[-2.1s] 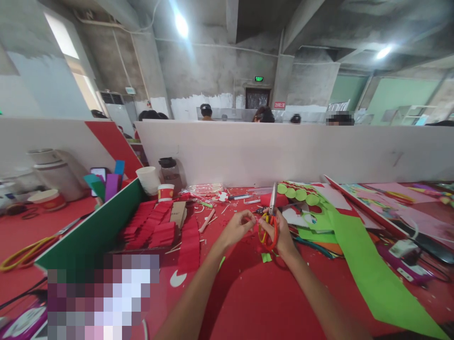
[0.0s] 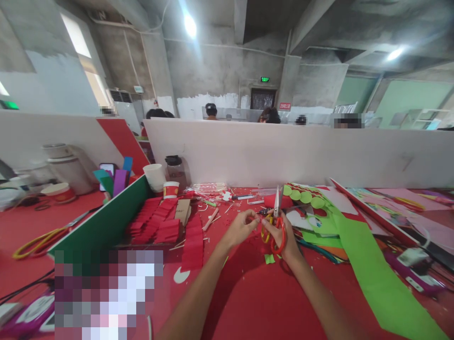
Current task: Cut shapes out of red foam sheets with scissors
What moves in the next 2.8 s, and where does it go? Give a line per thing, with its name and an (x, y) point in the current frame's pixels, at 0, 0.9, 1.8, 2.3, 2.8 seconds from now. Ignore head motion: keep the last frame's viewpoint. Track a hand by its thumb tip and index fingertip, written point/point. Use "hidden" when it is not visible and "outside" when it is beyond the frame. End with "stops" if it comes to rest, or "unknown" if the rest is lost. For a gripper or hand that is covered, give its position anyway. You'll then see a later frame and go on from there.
scissors with red and yellow handles: (275, 222) hidden (281, 218) (275, 222) (262, 238)
small red foam piece: (259, 218) (260, 220) (233, 201) hidden hidden
left hand: (260, 220)/(258, 224) (257, 224)/(257, 227) (240, 203)/(234, 205) (223, 217)/(224, 217) (225, 216)/(228, 216)

